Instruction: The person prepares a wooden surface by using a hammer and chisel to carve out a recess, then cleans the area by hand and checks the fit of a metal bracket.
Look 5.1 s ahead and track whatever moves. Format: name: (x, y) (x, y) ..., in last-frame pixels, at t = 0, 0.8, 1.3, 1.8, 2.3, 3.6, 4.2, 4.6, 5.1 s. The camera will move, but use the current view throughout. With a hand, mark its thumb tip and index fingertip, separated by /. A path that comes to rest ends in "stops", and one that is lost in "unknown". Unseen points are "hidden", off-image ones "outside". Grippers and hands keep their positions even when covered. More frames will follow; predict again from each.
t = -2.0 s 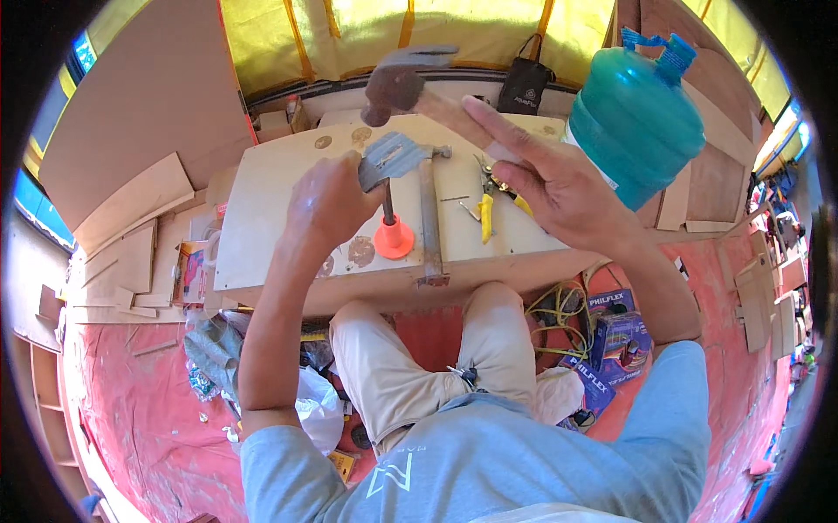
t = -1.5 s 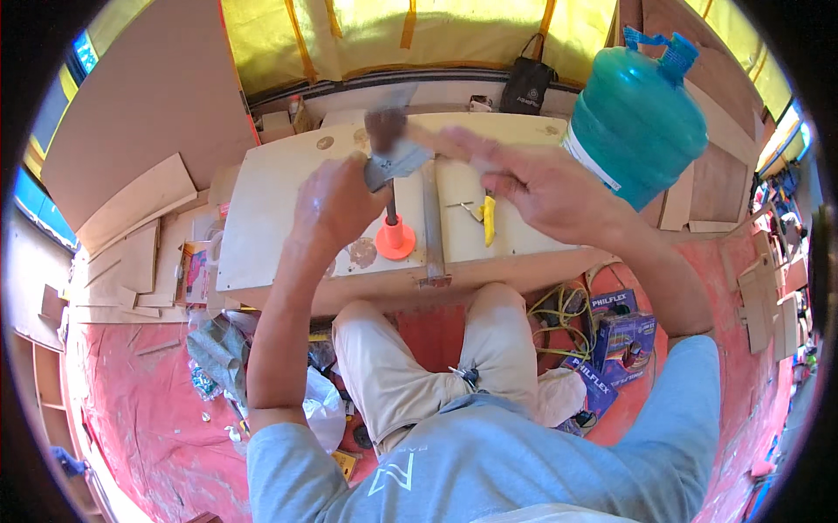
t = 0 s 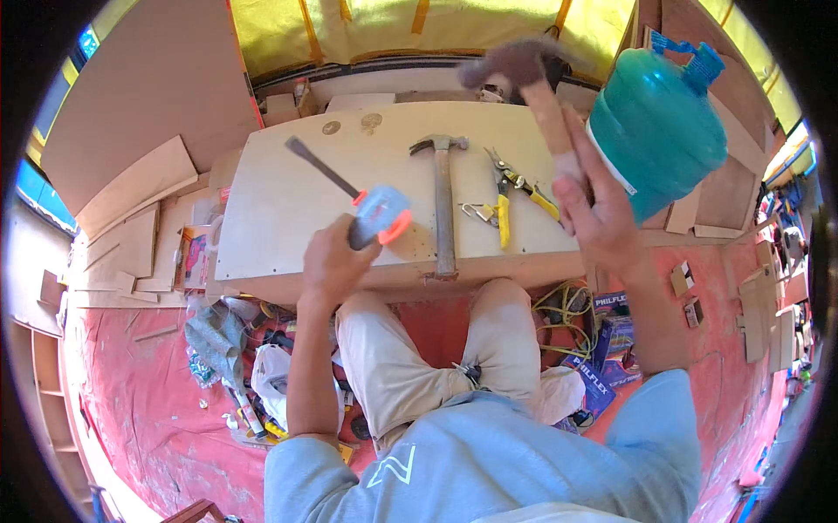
claw hammer with dark head and light wooden handle: (550, 124) (554, 179) (552, 188) stops
chisel with orange handle: (356, 196) (335, 209) (332, 201) (384, 224) (379, 216) (390, 217) (378, 211) (379, 216) (380, 222)
gray metal hasp bracket: (373, 220) (314, 195) (345, 195) (342, 197) (302, 165) (350, 168) (315, 149) (335, 161) (342, 172)
left hand: (369, 235)/(352, 234) (335, 194)/(319, 201) (350, 209)/(331, 183) (355, 221)/(318, 173) (323, 196)/(296, 185) (328, 189)/(341, 152) (292, 154)/(290, 147) (311, 160)/(308, 168) (329, 182)/(315, 190)
right hand: (550, 181)/(560, 114) (534, 182)/(529, 156) (372, 247)/(364, 217) (375, 233)/(370, 222) (376, 231)/(371, 224) (369, 186)/(357, 148) (367, 178)/(368, 151) (369, 185)/(360, 181) (370, 192)/(365, 182)

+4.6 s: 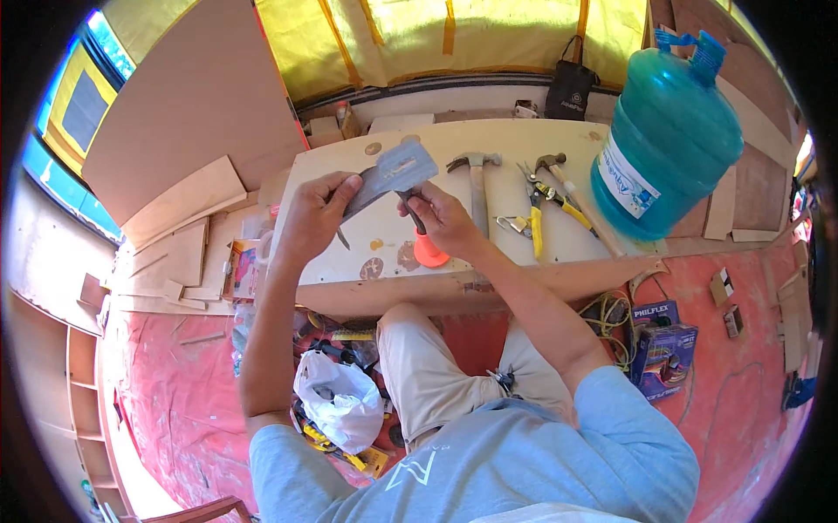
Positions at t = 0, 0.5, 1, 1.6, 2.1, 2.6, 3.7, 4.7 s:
claw hammer with silver head and gray-brown handle: (478, 207) (478, 207) (478, 207) (478, 207) (505, 167) (472, 161) (497, 163) (440, 204)
gray metal hasp bracket: (380, 179) (384, 189) (391, 186) (394, 194) (382, 192) (393, 190) (389, 188) (384, 190)
left hand: (358, 177)/(356, 185) (374, 197)/(362, 204) (401, 199)/(373, 193) (403, 210)/(381, 199) (399, 207)/(378, 193) (415, 204)/(394, 197) (412, 205)/(390, 197) (391, 210)/(366, 209)
right hand: (412, 201)/(404, 198) (413, 207)/(408, 198) (417, 203)/(411, 195) (475, 228)/(489, 197) (508, 178)/(499, 166) (525, 177)/(509, 167) (537, 201)/(532, 181) (411, 226)/(424, 213)

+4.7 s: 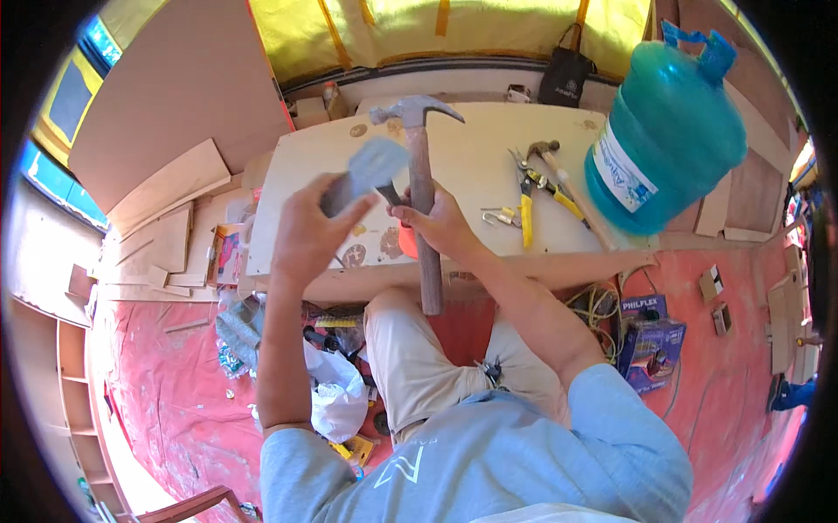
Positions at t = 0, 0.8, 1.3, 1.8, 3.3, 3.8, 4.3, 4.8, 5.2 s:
claw hammer with silver head and gray-brown handle: (423, 190) (554, 229) (527, 234) (519, 249) (572, 296) (573, 287) (600, 192) (619, 185) (651, 182)
chisel with orange handle: (402, 220) (535, 270) (511, 275) (487, 280) (447, 199) (449, 203) (428, 195) (436, 193) (449, 191)
gray metal hasp bracket: (360, 177) (429, 252) (438, 247) stops
left hand: (370, 196)/(344, 194) (421, 267)/(425, 241) (428, 256)/(445, 235) (449, 332)/(473, 312) (459, 183)/(443, 115) (465, 187)/(453, 130) (445, 164)/(444, 169) (450, 161)/(446, 165) (459, 165)/(455, 169)
right hand: (393, 212)/(406, 198) (535, 249)/(537, 238) (513, 243)/(509, 239) (517, 234)/(498, 238) (555, 335)/(561, 318) (559, 325)/(564, 307) (620, 170)/(617, 95) (608, 134)/(594, 53) (640, 116)/(602, 78)

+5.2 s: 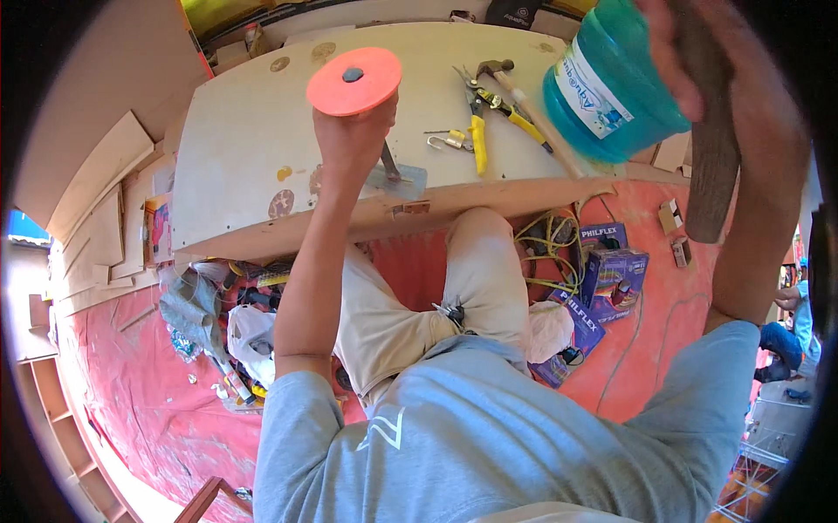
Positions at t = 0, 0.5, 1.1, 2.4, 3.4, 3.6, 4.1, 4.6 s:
claw hammer with silver head and gray-brown handle: (710, 92) (648, 79) (535, 43) (471, 115) (361, 125) stops
chisel with orange handle: (369, 118) (362, 125) (358, 124) (358, 136) (234, 258) (230, 278) (326, 227) (229, 223)
gray metal hasp bracket: (388, 179) (388, 179) (388, 179) (388, 179) (318, 177) (318, 175) (343, 171) (424, 168)
left hand: (379, 86)/(375, 92) (378, 95)/(371, 101) (390, 105)/(378, 96) (377, 118)/(378, 126) (239, 281)/(245, 276) (249, 326)/(243, 307) (255, 263)/(255, 260) (144, 218)/(172, 239)
right hand: (642, 16)/outside (684, 69)/outside (582, 64)/(546, 6) (468, 123)/(469, 72) (303, 177)/(314, 209) (309, 171)/(314, 212) (315, 173)/(316, 207) (413, 146)/(377, 169)

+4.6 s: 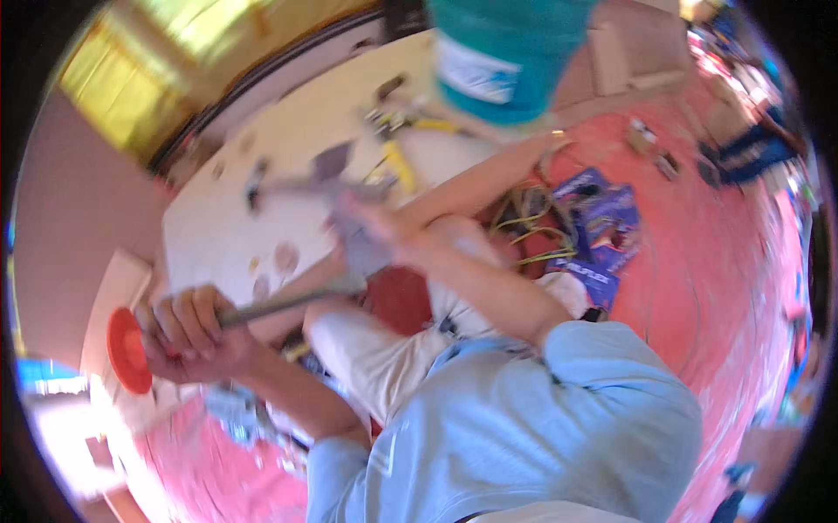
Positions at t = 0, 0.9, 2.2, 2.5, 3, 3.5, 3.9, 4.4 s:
chisel with orange handle: (216, 323) (229, 271) (220, 269) stops
gray metal hasp bracket: (351, 216) (350, 212) (332, 302) (333, 277) (333, 267) (345, 297) (333, 267) (335, 256)
left hand: (145, 345)/(169, 352) (261, 241)/(241, 230) (291, 285)/(300, 273) (306, 259)/(316, 253) (329, 259)/(334, 253) (332, 299)/(336, 292) (328, 257)/(331, 253) (324, 243)/(324, 252)
right hand: (343, 198)/(323, 230) (352, 224)/(339, 213) (366, 309)/(375, 314) (365, 302)/(363, 299) (369, 275)/(362, 275) (365, 273)/(353, 269) (363, 273)/(356, 272) (362, 270)/(361, 267)

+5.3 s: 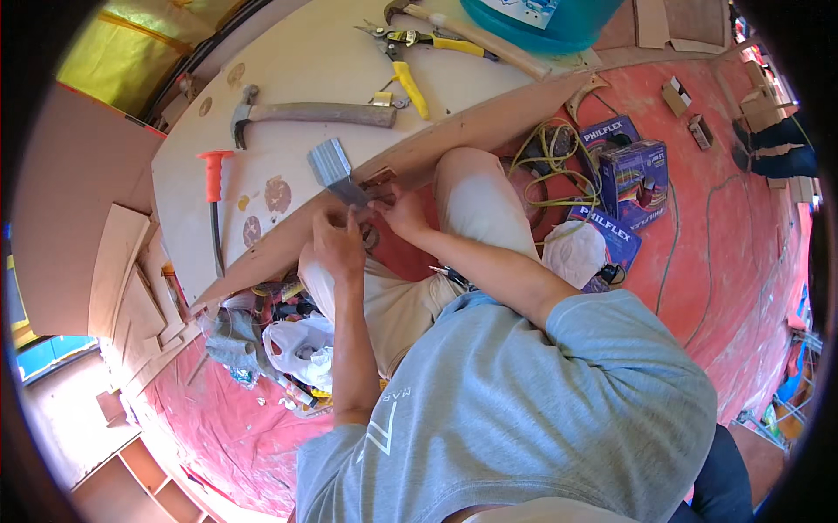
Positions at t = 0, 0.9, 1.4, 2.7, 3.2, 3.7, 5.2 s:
small brass padlock: (384, 98) (384, 98) (384, 98) hidden (376, 99) (405, 217) (370, 204)
left hand: (352, 207)/(332, 206) (355, 197)/(343, 196) (352, 201)/(342, 208) (354, 200)/(328, 199) (348, 198)/(324, 156) (346, 193)/(321, 150) (349, 200)/(316, 152)
right hand: (370, 203)/(379, 191) (374, 196)/(381, 191) (373, 197)/(377, 193) (395, 111)/(377, 98) (397, 95)/(379, 87) (394, 229)/(392, 218) (365, 199)/(362, 211)

